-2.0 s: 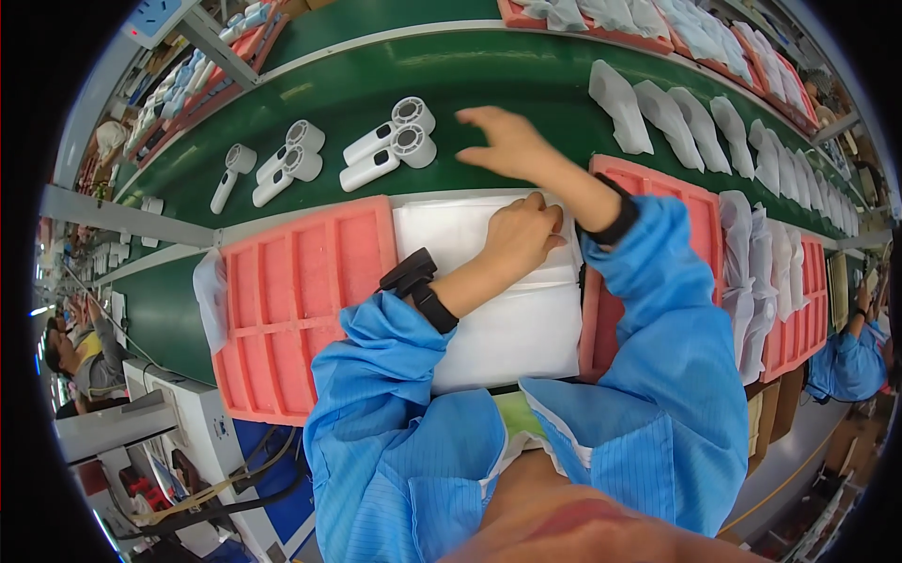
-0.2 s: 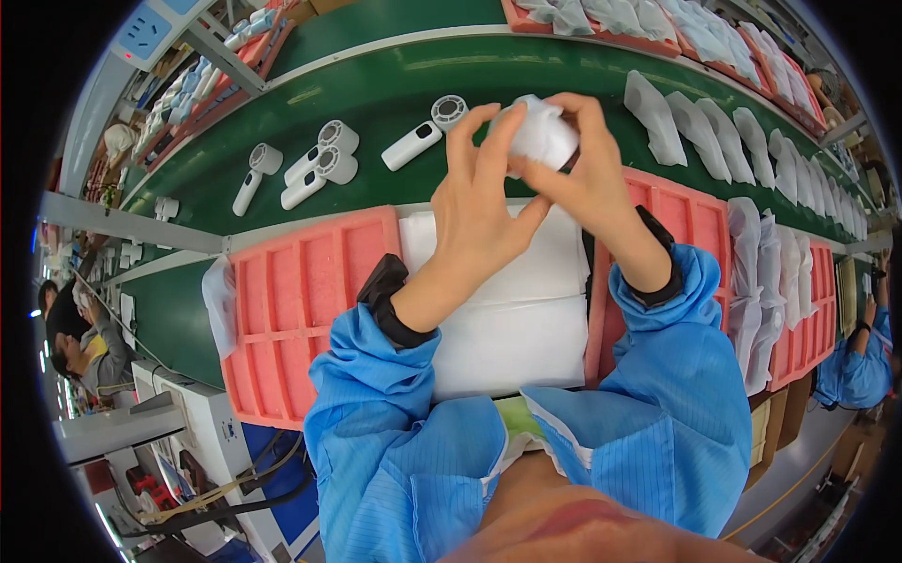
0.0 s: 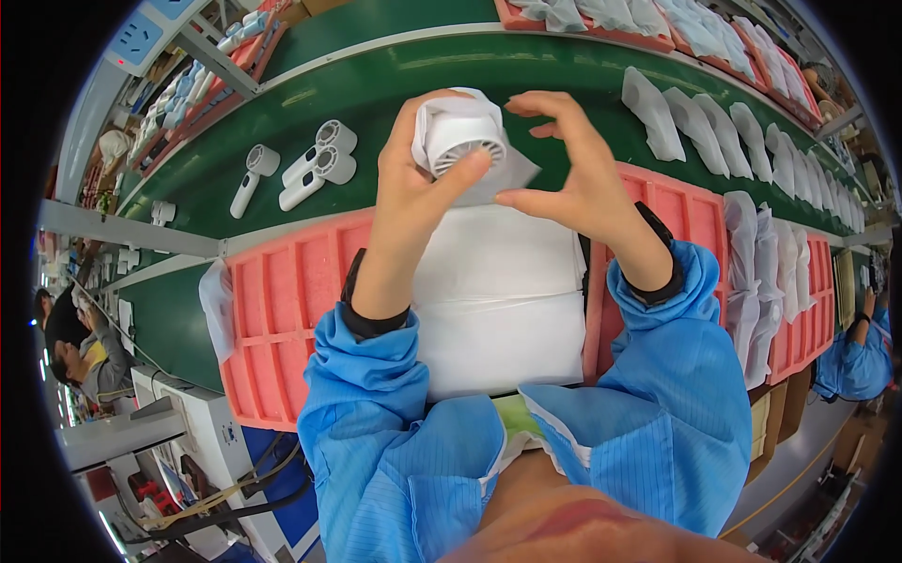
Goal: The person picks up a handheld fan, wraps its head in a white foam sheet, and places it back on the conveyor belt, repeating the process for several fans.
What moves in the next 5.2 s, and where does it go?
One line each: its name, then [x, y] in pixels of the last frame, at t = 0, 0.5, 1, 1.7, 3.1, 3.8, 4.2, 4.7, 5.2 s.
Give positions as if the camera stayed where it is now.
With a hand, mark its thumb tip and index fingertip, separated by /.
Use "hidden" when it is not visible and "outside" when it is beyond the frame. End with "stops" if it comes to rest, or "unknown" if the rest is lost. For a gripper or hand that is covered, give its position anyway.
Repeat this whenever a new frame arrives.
white handheld fan: [465, 145] [478, 131] [553, 81] [658, 115] stops
white handheld fan: [381, 143] [381, 143] [381, 143] [463, 132] [544, 137] [498, 134] [500, 121] [516, 133] [634, 117]
white foam sleeve: [472, 138] [480, 131] [554, 81] [658, 115] stops
white foam sleeve: hidden hidden [495, 246] [495, 246] [532, 139] [500, 127] [499, 121] [516, 133] [634, 117]
left hand: [494, 166]/[463, 106] [490, 160]/[470, 139] [497, 157]/[480, 146] [564, 243]/[559, 233] [531, 188]/[537, 161] [493, 176]/[465, 121] [500, 164]/[472, 149] [460, 131]/[442, 132] [562, 260]/[554, 236]
right hand: [507, 189]/[513, 117] [518, 163]/[530, 140] [562, 121]/[571, 109] [477, 134]/[484, 92] [518, 163]/[530, 104] [505, 191]/[501, 144] [516, 170]/[518, 132] [550, 158]/[544, 140] [536, 128]/[540, 87]

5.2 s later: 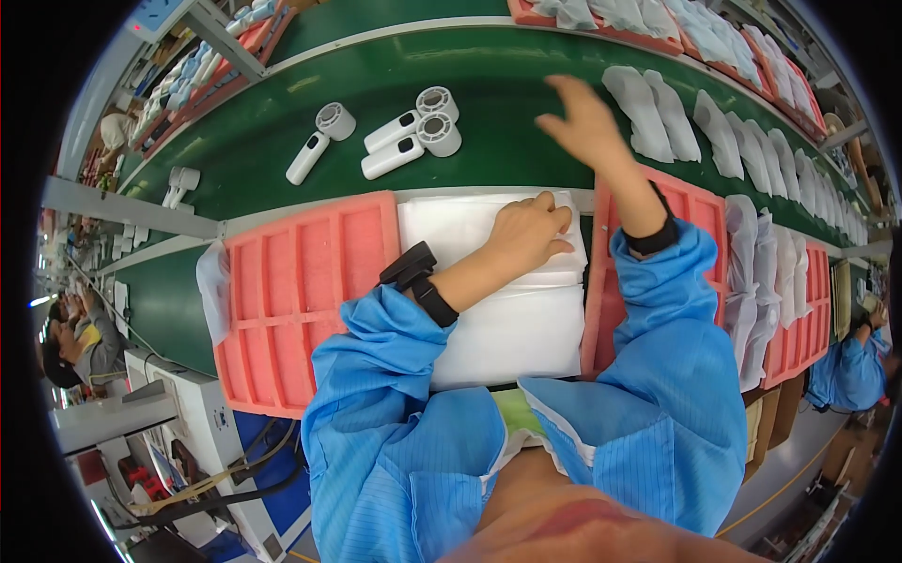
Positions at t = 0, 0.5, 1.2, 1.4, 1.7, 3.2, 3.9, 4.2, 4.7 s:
white handheld fan: [411, 146] [452, 135] [555, 149] [531, 152] [550, 144] [560, 71] [661, 110] stops
white handheld fan: [411, 121] [411, 121] [411, 121] [411, 121] [411, 121] [411, 121] [494, 112] [533, 100] [585, 149]
white foam sleeve: [472, 236] [472, 236] [502, 165] [489, 157] [533, 140] [560, 71] [661, 110] stops
white foam sleeve: hidden hidden hidden hidden hidden [503, 233] [503, 233] [513, 231] [539, 169]
left hand: [564, 253]/[558, 228] [559, 236]/[557, 223] [507, 137]/[507, 133] [490, 126]/[494, 124] [532, 167]/[534, 150] [496, 135]/[484, 123] [572, 243]/[565, 234] [548, 207]/[543, 203] [493, 128]/[495, 134]
right hand: [545, 120]/[552, 80] [461, 139]/[461, 102] [548, 183]/[538, 111] [523, 181]/[512, 106] [533, 169]/[521, 97] [583, 120]/[591, 108] [508, 112]/[516, 85] [554, 105]/[555, 66] [571, 182]/[567, 108]

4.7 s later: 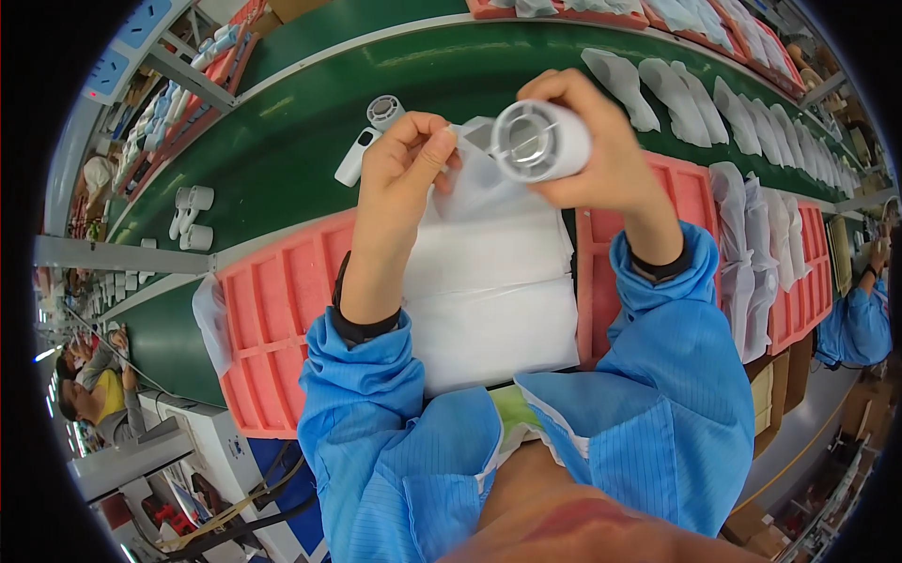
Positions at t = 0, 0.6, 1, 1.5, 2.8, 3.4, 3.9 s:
white handheld fan: [533, 142] [521, 121] [480, 133] [508, 114] [680, 101] stops
white handheld fan: [366, 137] [366, 137] [366, 137] [366, 137] [366, 137] [544, 91] [514, 145]
white foam sleeve: [472, 176] [514, 121] [470, 129] [508, 114] [680, 101] stops
white foam sleeve: hidden hidden hidden [497, 240] [497, 240] [497, 230] [472, 144]
left hand: [449, 132]/[453, 138] [518, 194]/[531, 159] [480, 158]/[457, 88] [477, 142]/[446, 106] [553, 235]/[542, 224] [529, 194]/[522, 192] [448, 123]/[450, 130]
right hand: [537, 174]/[521, 99] [498, 149]/[513, 82] [494, 172]/[511, 97] [507, 164]/[506, 115] [460, 114]/[455, 69] [561, 123]/[558, 53] [519, 176]/[507, 105]

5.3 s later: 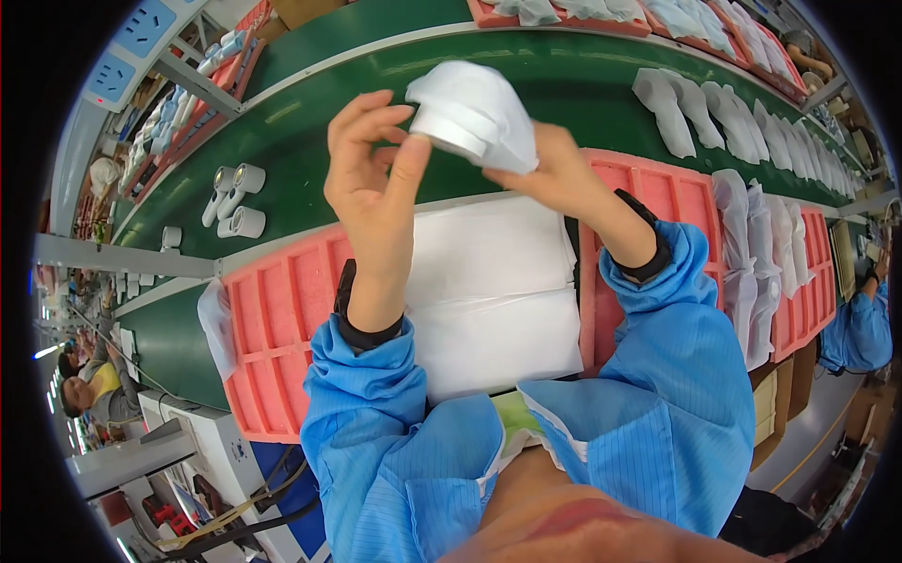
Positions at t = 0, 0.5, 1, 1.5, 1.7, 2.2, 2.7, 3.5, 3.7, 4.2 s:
white handheld fan: [469, 118] [468, 112] [477, 132] [482, 125] [474, 133] [473, 143] [509, 130] [559, 100] stops
white handheld fan: [241, 222] [241, 222] [241, 222] [241, 222] [241, 222] [241, 222] [241, 222] [241, 222] [241, 222] [236, 244]
white foam sleeve: [474, 113] [467, 111] [478, 132] [482, 125] [474, 133] [473, 143] [509, 130] [559, 100] stops
left hand: [452, 159]/[426, 119] [447, 148]/[427, 144] [409, 129]/[409, 133] [418, 122]/[417, 121] [410, 132]/[410, 130] [411, 147]/[399, 133] [412, 132]/[415, 128] [556, 245]/[540, 226] [561, 236]/[545, 221] [547, 214]/[533, 200]
right hand: [487, 182]/[479, 137] [490, 168]/[495, 134] [505, 198]/[493, 161] [519, 175]/[510, 134] [516, 179]/[503, 140] [507, 192]/[506, 147] [567, 151]/[542, 137] [545, 119]/[545, 85] [365, 215]/[345, 168] [293, 211]/[299, 175]

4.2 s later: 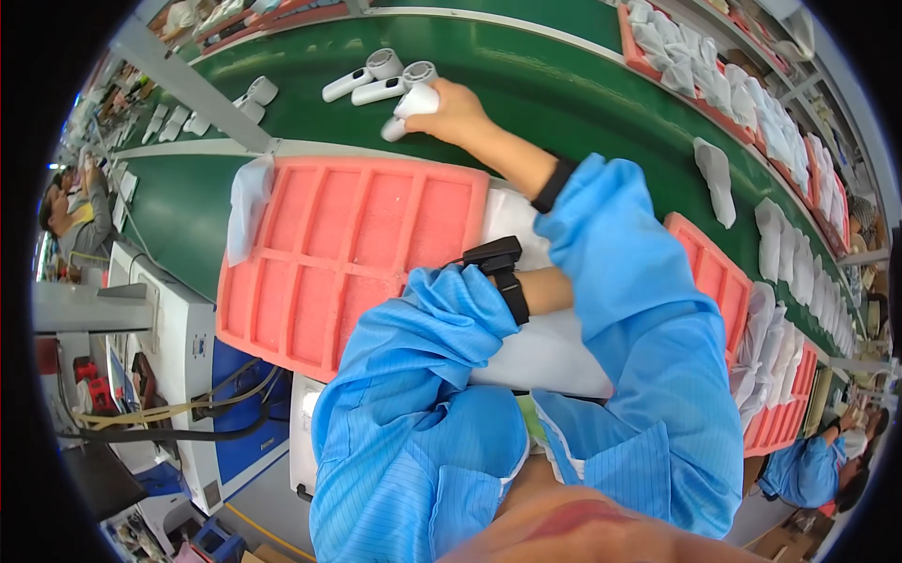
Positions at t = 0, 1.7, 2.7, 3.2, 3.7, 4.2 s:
white handheld fan: [410, 110] [733, 185] [743, 231] [704, 202] [689, 181] [665, 143]
white foam sleeve: [513, 225] [513, 225] [617, 218] [632, 153] [634, 166] [643, 134]
left hand: [630, 253]/[624, 236] [648, 188]/[641, 174] [640, 186]/[633, 193] [648, 196]/[653, 177] [646, 195]/[661, 132] [640, 170]/[633, 123]
right hand: [407, 127]/[425, 99] [666, 201]/[687, 158] [726, 261]/[722, 196] [635, 211]/[657, 150] [646, 207]/[677, 140] [642, 191]/[658, 156]

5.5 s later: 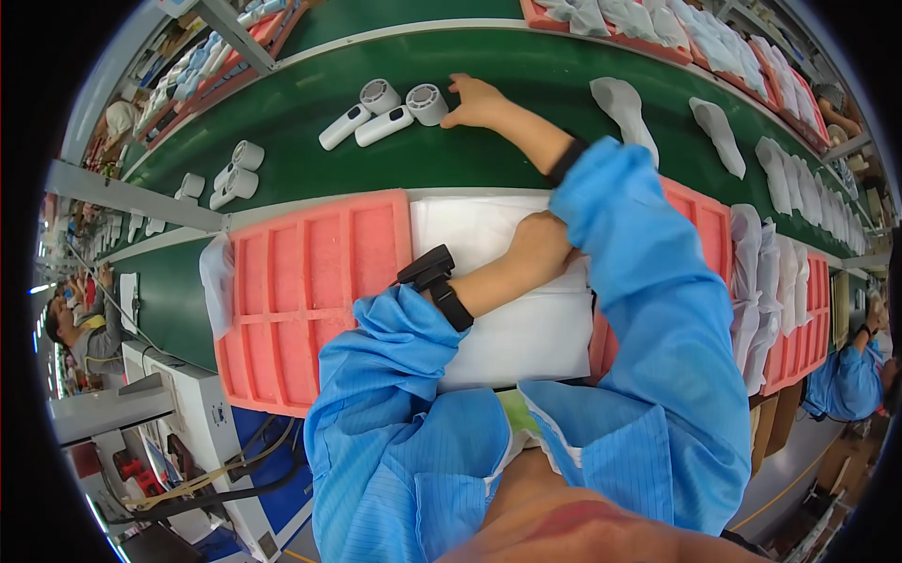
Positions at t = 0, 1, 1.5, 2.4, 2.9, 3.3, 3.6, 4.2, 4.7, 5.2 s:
white handheld fan: [403, 115] [666, 138] [542, 154] [517, 126] [515, 114] [528, 110] [603, 97] [619, 110] stops
white handheld fan: [358, 114] [358, 114] [358, 114] [358, 114] [358, 114] [358, 114] [358, 114] [429, 108] [473, 151] [664, 106]
white foam sleeve: [476, 236] [524, 214] [492, 128] [505, 124] [504, 117] [526, 111] [602, 97] [619, 110] stops
white foam sleeve: hidden hidden hidden hidden hidden [481, 233] [481, 233] [481, 233] [481, 233] [517, 215]
left hand: [576, 253]/[572, 235] [550, 174]/[543, 176] [471, 113]/[474, 112] [529, 168]/[503, 91] [520, 146]/[498, 120] [482, 118]/[469, 105] [581, 234]/[574, 215] [574, 249]/[572, 237] [571, 243]/[570, 235] [542, 174]/[535, 174]
right hand: [436, 127]/[449, 80] [684, 161]/[684, 92] [529, 184]/[526, 111] [530, 193]/[536, 112] [533, 166]/[537, 125] [555, 153]/[556, 130] [604, 139]/[616, 117] [451, 113]/[459, 78] [485, 164]/[478, 121] [619, 120]/[628, 69]

